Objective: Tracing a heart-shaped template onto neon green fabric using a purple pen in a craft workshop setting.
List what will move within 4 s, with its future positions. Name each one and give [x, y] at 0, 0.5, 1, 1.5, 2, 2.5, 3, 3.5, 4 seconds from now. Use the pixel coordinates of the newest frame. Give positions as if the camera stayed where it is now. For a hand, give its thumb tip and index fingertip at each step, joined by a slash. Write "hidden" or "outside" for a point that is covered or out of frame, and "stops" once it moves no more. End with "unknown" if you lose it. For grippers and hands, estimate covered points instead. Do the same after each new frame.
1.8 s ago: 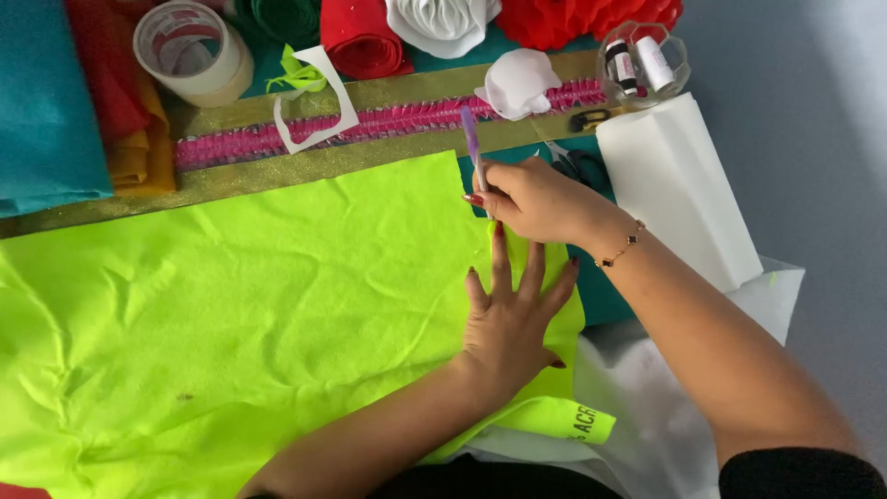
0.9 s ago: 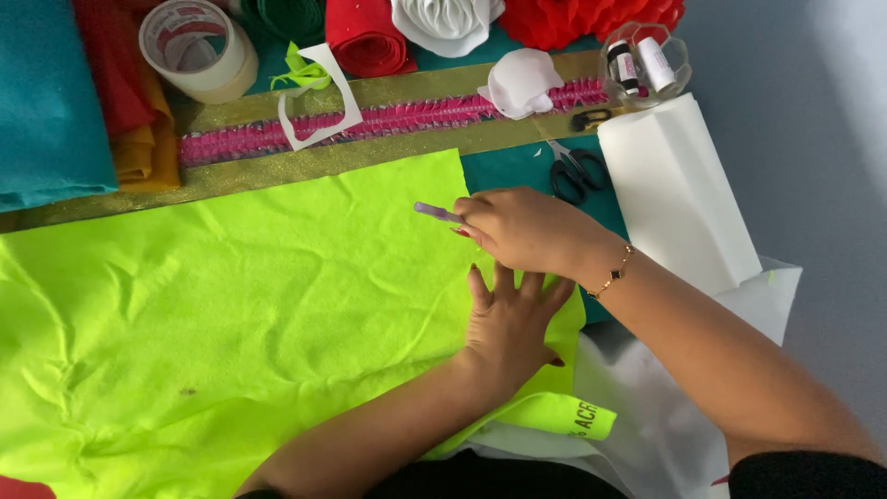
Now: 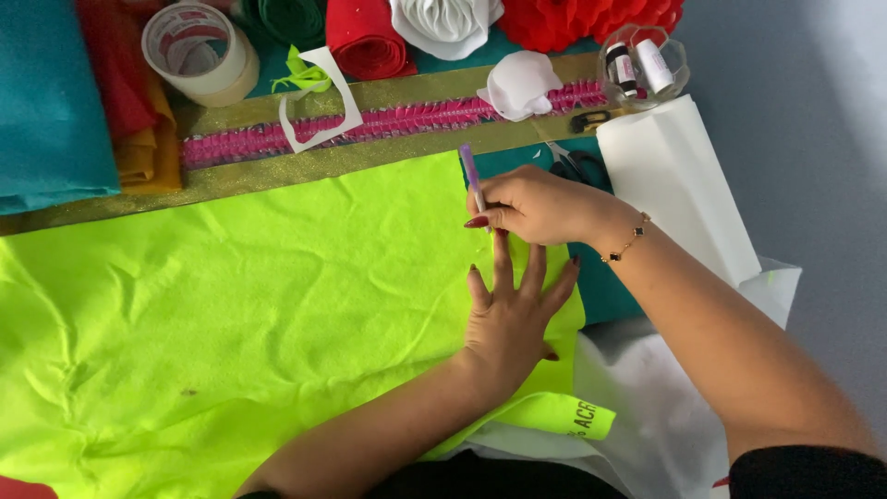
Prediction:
purple pen: [475, 186] [483, 171] [508, 159] [510, 158] [497, 165] [526, 156] [629, 188] [588, 218] [549, 234]
left hand: [551, 357]/[573, 265] [553, 357]/[572, 265] [556, 355]/[574, 265] [555, 357]/[574, 265] [555, 357]/[573, 265] [556, 359]/[573, 265] [532, 345]/[520, 236] [477, 264]/[492, 227] [486, 266]/[487, 228]
right hand: [474, 221]/[464, 227] [474, 207]/[474, 213] [497, 189]/[488, 200] [500, 189]/[490, 196] [485, 199]/[470, 202] [496, 188]/[487, 191] [603, 184]/[583, 188] [535, 224]/[530, 221] [514, 231]/[505, 229]

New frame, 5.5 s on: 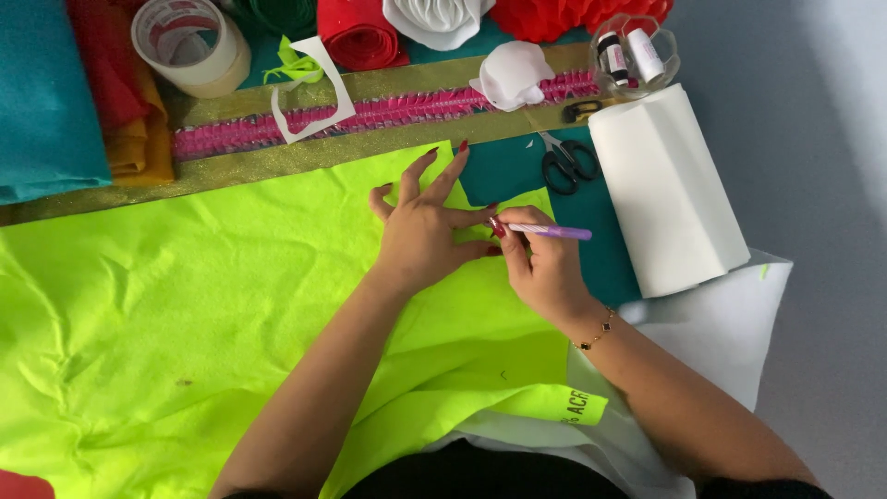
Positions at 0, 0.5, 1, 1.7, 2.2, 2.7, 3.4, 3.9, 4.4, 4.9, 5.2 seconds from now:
purple pen: [541, 230] [543, 229] [532, 226] [540, 232] [532, 234] [536, 235] [544, 237] [552, 238] [564, 236] [593, 224] [590, 225]
left hand: [490, 248]/[492, 219] [488, 247]/[492, 218] [490, 248]/[493, 217] [491, 271]/[490, 219] [489, 276]/[491, 220] stops
right hand: [504, 228]/[494, 224] [505, 227]/[498, 224] [497, 227]/[490, 222] [504, 234]/[496, 234] [500, 229]/[492, 228] [501, 236]/[495, 237] [506, 245]/[502, 249] [517, 247]/[511, 254] [527, 243]/[522, 253] [542, 234]/[539, 239] [538, 228]/[524, 231]

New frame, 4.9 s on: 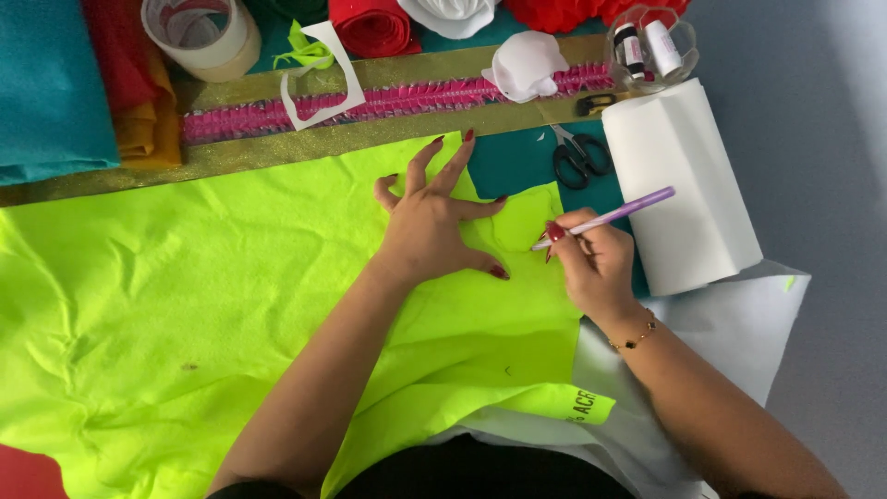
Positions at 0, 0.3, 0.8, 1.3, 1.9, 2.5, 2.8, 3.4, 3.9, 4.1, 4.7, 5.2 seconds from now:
purple pen: [603, 219] [600, 220] [556, 204] [549, 210] [552, 216] [565, 209] [555, 211] [553, 209] [558, 215] [559, 216] [559, 219] [557, 236]
left hand: [501, 273]/[499, 210] [501, 272]/[500, 210] [495, 269]/[499, 213] [495, 270]/[500, 211] [496, 270]/[499, 210] [499, 271]/[499, 211] [497, 271]/[499, 211] [498, 270]/[499, 211] [497, 270]/[499, 210] [499, 269]/[499, 210] [497, 224]/[499, 209] [505, 235]/[497, 209]
right hand: [550, 228]/[547, 234] [547, 222]/[533, 224] [520, 214]/[510, 217] [514, 221]/[506, 225] [519, 228]/[512, 237] [526, 220]/[515, 223] [522, 219]/[510, 221] [520, 223]/[510, 230] [524, 230]/[516, 240] [524, 232]/[515, 241] [522, 236]/[514, 242] [521, 239]/[506, 242]

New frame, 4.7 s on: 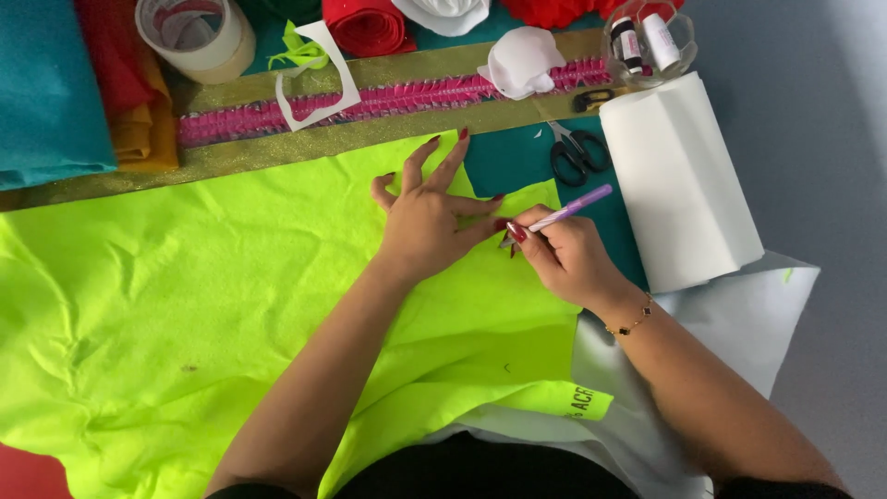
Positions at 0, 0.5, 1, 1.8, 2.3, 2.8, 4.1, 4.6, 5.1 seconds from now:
purple pen: [557, 216] [555, 233] [565, 232] [579, 229] [592, 228] [593, 226] [610, 223] [624, 214] [776, 196]
left hand: [495, 222]/[496, 206] [503, 232]/[495, 207] [506, 234]/[496, 206] [511, 238]/[496, 205] [508, 239]/[496, 207] [514, 231]/[518, 196] [512, 234]/[545, 238] [512, 233]/[544, 236] [503, 238]/[552, 235]
right hand: [520, 233]/[512, 239] [519, 237]/[504, 239] [526, 240]/[513, 243] [538, 241]/[527, 244] [547, 240]/[536, 244] [550, 237]/[539, 242] [566, 234]/[556, 236] [578, 226]/[570, 228] [703, 191]/[690, 194]

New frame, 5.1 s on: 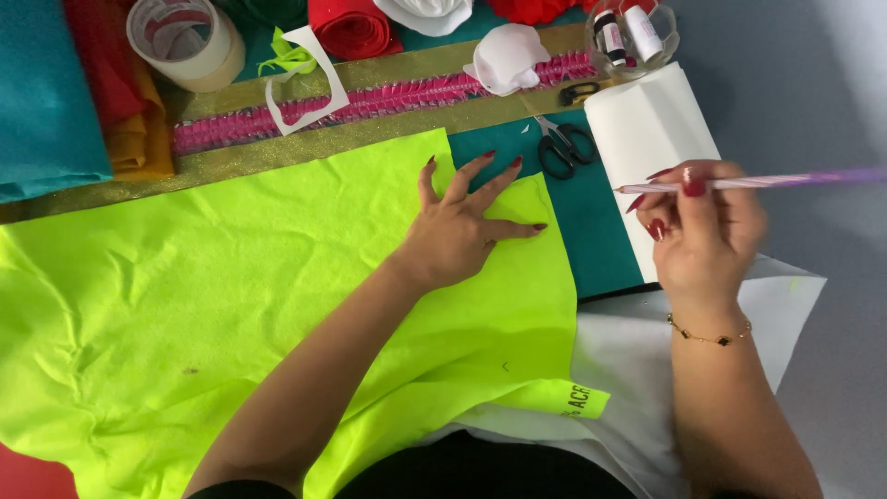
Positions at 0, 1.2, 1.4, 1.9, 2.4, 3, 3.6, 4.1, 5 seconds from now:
purple pen: [755, 182] [628, 215] [630, 209] [634, 210] [614, 227] [625, 192] [669, 118] [550, 183] [550, 183]
small neon green heart-shaped template: [516, 205] [516, 205] [516, 205] [516, 205] [516, 205] [516, 205] [510, 213] [511, 209] [441, 136]
left hand: [493, 234]/[541, 229] [499, 229]/[538, 230] [498, 229]/[538, 230] [501, 228]/[536, 228] [501, 230]/[540, 224] [498, 230]/[537, 226] [526, 241]/[494, 183] [511, 231]/[492, 196] [418, 149]/[410, 129]
right hand: [684, 180]/[672, 183] [579, 218]/[568, 221] [581, 213]/[572, 216] [578, 214]/[571, 218] [563, 235]/[557, 234] [573, 195]/[569, 197] [675, 159]/[701, 182] [562, 168]/[579, 144] [642, 122]/[656, 115]

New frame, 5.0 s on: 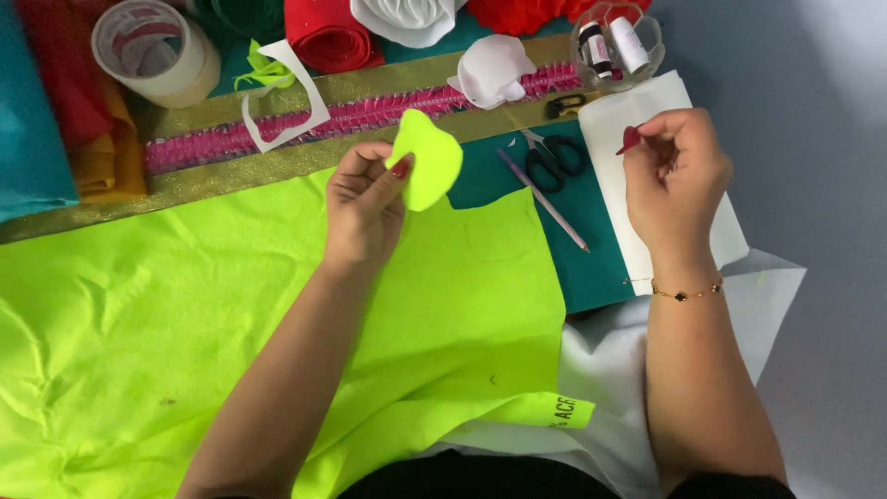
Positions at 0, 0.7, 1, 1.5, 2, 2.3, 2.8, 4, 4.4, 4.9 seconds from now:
purple pen: [542, 200] [542, 200] [542, 200] [533, 197] [561, 181] [714, 177] [792, 173] [552, 219] [548, 206] [546, 201]
small neon green heart-shaped template: [425, 159] [415, 147] [450, 177] [481, 254] [408, 267] [406, 164] [511, 254] [499, 251] [499, 234] [495, 227]
left hand: [402, 170]/[394, 151] [395, 156]/[384, 132] [429, 183]/[412, 149] [479, 269]/[495, 222] [415, 267]/[428, 254] [400, 186]/[400, 159] [510, 276]/[511, 227] [544, 359]/[548, 264] [542, 358]/[542, 263] [550, 341]/[519, 249]
right hand: [631, 139]/[644, 133] [609, 147]/[617, 140] [599, 148]/[610, 146] [572, 227]/[567, 194] [600, 226]/[590, 210] [673, 136]/[667, 132] [745, 121]/[736, 112] [539, 229]/[545, 225] [537, 216]/[542, 212] [535, 211]/[541, 207]

